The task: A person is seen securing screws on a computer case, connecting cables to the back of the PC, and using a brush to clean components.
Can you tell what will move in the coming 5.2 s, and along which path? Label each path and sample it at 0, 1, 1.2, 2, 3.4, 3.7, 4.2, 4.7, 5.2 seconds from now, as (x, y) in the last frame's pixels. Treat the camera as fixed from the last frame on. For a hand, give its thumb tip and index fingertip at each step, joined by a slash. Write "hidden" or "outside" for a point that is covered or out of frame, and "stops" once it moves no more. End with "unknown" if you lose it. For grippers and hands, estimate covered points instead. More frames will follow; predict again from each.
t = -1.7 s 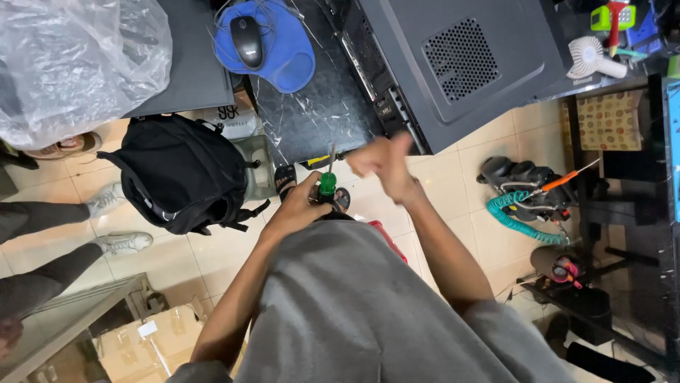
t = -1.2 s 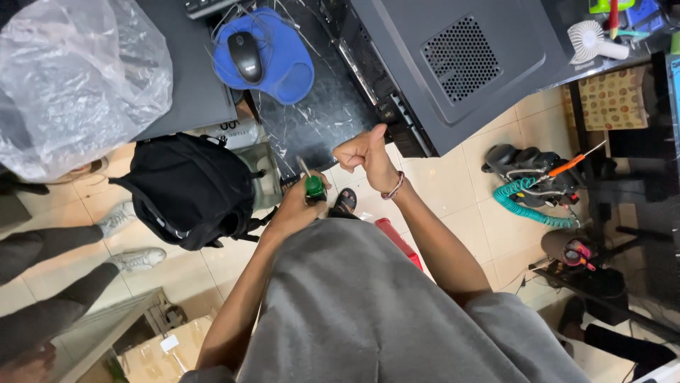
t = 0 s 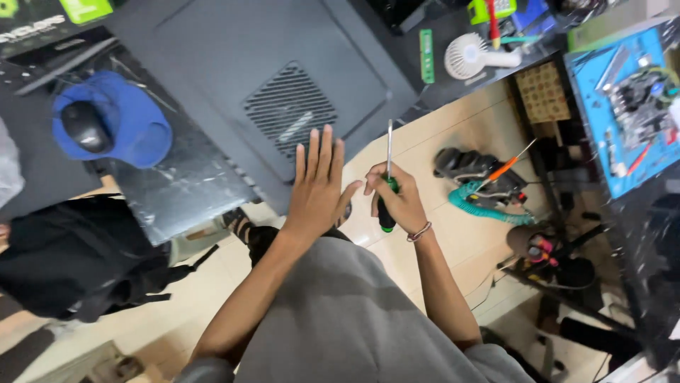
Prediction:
green-handled screwdriver: (388, 191) (557, 46) (548, 12) outside outside outside outside outside hidden
thin black USB cable: hidden hidden hidden hidden hidden hidden hidden (54, 37) (75, 60)
left hand: (362, 180)/(343, 142) (576, 28)/(555, 25) (562, 3)/(547, 2) outside (296, 133)/(247, 118) (261, 124)/(200, 114) (166, 126)/(131, 102) (136, 92)/(130, 73) (121, 106)/(109, 77)
right hand: (370, 176)/(367, 177) (551, 46)/(567, 31) (552, 11)/outside outside (302, 120)/(276, 102) (249, 117)/(220, 96) (142, 86)/(118, 59) (139, 75)/(112, 56) (123, 68)/(111, 57)

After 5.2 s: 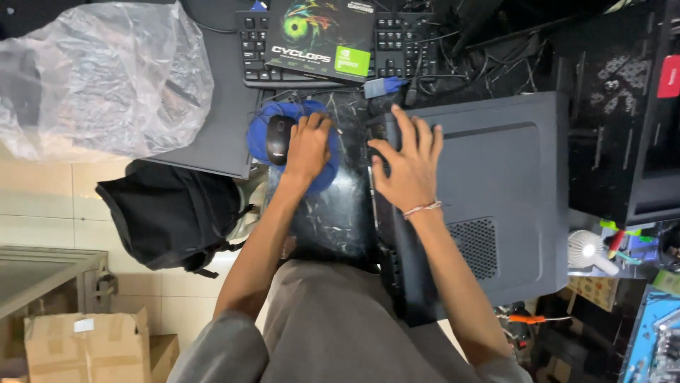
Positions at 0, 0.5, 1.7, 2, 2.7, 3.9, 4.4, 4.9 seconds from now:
thin black USB cable: (327, 112) (235, 154) (264, 154) (294, 203) (361, 253) (378, 252) (377, 249) hidden
left hand: (322, 149)/(330, 124) (231, 134)/(230, 123) (271, 169)/(270, 150) (292, 217)/(298, 214) (362, 257)/(358, 247) (380, 259)/(379, 253) (379, 259)/(375, 253) (357, 179)/(363, 171)
right hand: (375, 159)/(373, 147) (296, 152)/(294, 130) (291, 148)/(281, 149) (306, 193)/(293, 181) (398, 248)/(383, 235) (397, 254)/(383, 237) (384, 248)/(385, 245) (381, 182)/(378, 180)

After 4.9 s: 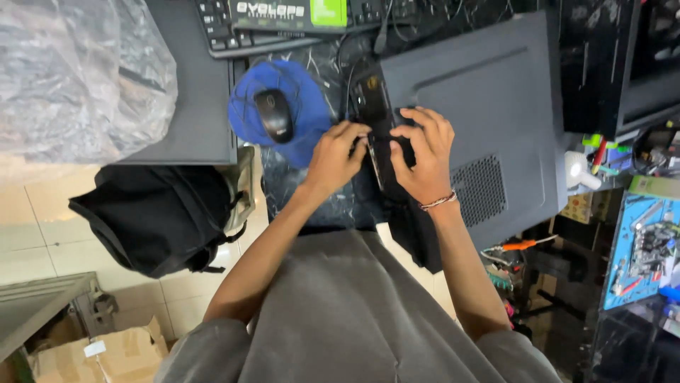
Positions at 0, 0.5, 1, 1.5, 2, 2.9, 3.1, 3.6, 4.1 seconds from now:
black power cable: (381, 38) (381, 38) (389, 18) (332, 87) (312, 92) (328, 101) (327, 98) (320, 95) (329, 102)
left hand: (364, 141)/(370, 131) (378, 29)/(385, 27) (378, 18)/(397, 6) (323, 90)/(335, 65) (319, 98)/(310, 74) (339, 99)/(338, 105) (329, 93)/(337, 103) (325, 94)/(329, 93) (347, 108)/(342, 111)
right hand: (396, 138)/(393, 136) (421, 32)/(414, 41) (420, 23)/(413, 35) (419, 32)/(410, 46) (369, 63)/(360, 69) (381, 52)/(368, 61) stops

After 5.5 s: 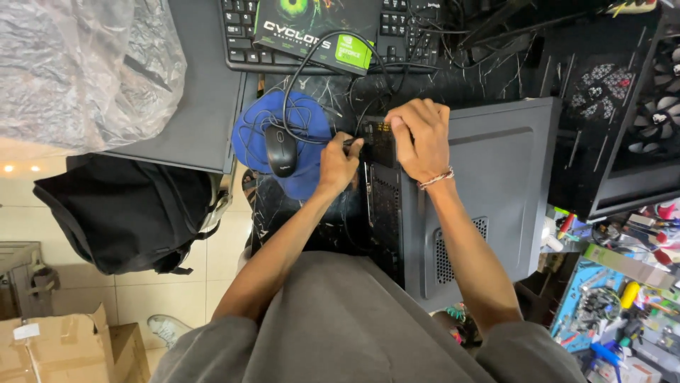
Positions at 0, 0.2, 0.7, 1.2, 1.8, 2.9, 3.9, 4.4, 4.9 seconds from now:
black wired mouse: (280, 150) (280, 150) (280, 150) (279, 156) (297, 149) (296, 206) (304, 188) (300, 193) (287, 158)
black power cable: (351, 141) (351, 142) (336, 145) stops
left hand: (364, 142)/(360, 145) (365, 144)/(356, 143) (315, 151)/(316, 144) (286, 160)/(282, 139) (312, 146)/(311, 141) (308, 214)/(316, 201) (313, 184)/(309, 152) (300, 191)/(309, 158) (303, 171)/(296, 146)
right hand: (396, 117)/(387, 125) (384, 127)/(383, 130) (327, 168)/(332, 169) (305, 148)/(302, 140) (312, 129)/(322, 123) (382, 190)/(373, 178) (339, 202)/(331, 206) (321, 189)/(336, 194) (330, 174)/(328, 177)

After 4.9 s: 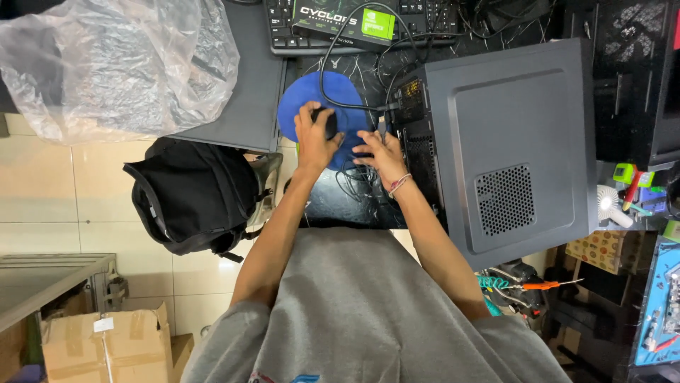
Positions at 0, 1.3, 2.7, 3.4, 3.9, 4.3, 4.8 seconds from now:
left hand: (340, 137)/(333, 113) (390, 171)/(393, 165) (404, 176)/(399, 176) (405, 172)/(403, 169) (475, 89)/(477, 88) (525, 55)/(538, 41) (487, 66)/(483, 64)
right hand: (364, 131)/(364, 137) (471, 155)/(454, 150) (457, 158)/(444, 152) (455, 152)/(444, 163) (507, 113)/(507, 108) (602, 23)/(591, 19) (546, 29)/(527, 45)

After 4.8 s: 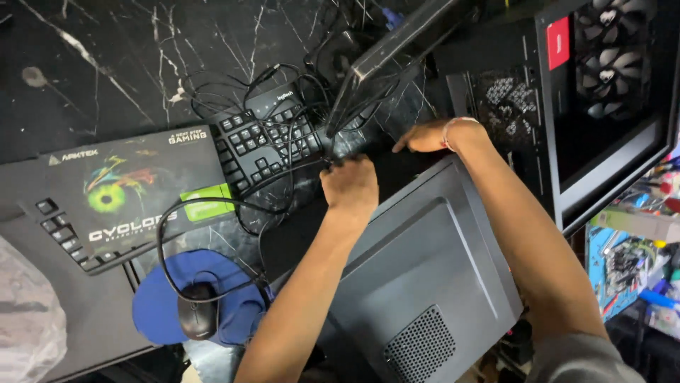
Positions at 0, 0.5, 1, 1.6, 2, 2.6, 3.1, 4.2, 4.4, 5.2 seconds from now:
left hand: (363, 183)/(360, 173) (357, 185)/(354, 176) (361, 187)/(360, 175) (391, 238)/(396, 228) (344, 374)/(353, 362) outside outside unknown
right hand: (411, 147)/(399, 151) (400, 131)/(409, 147) (401, 129)/(411, 139) (423, 240)/(405, 223) (396, 378)/(383, 358) outside outside unknown

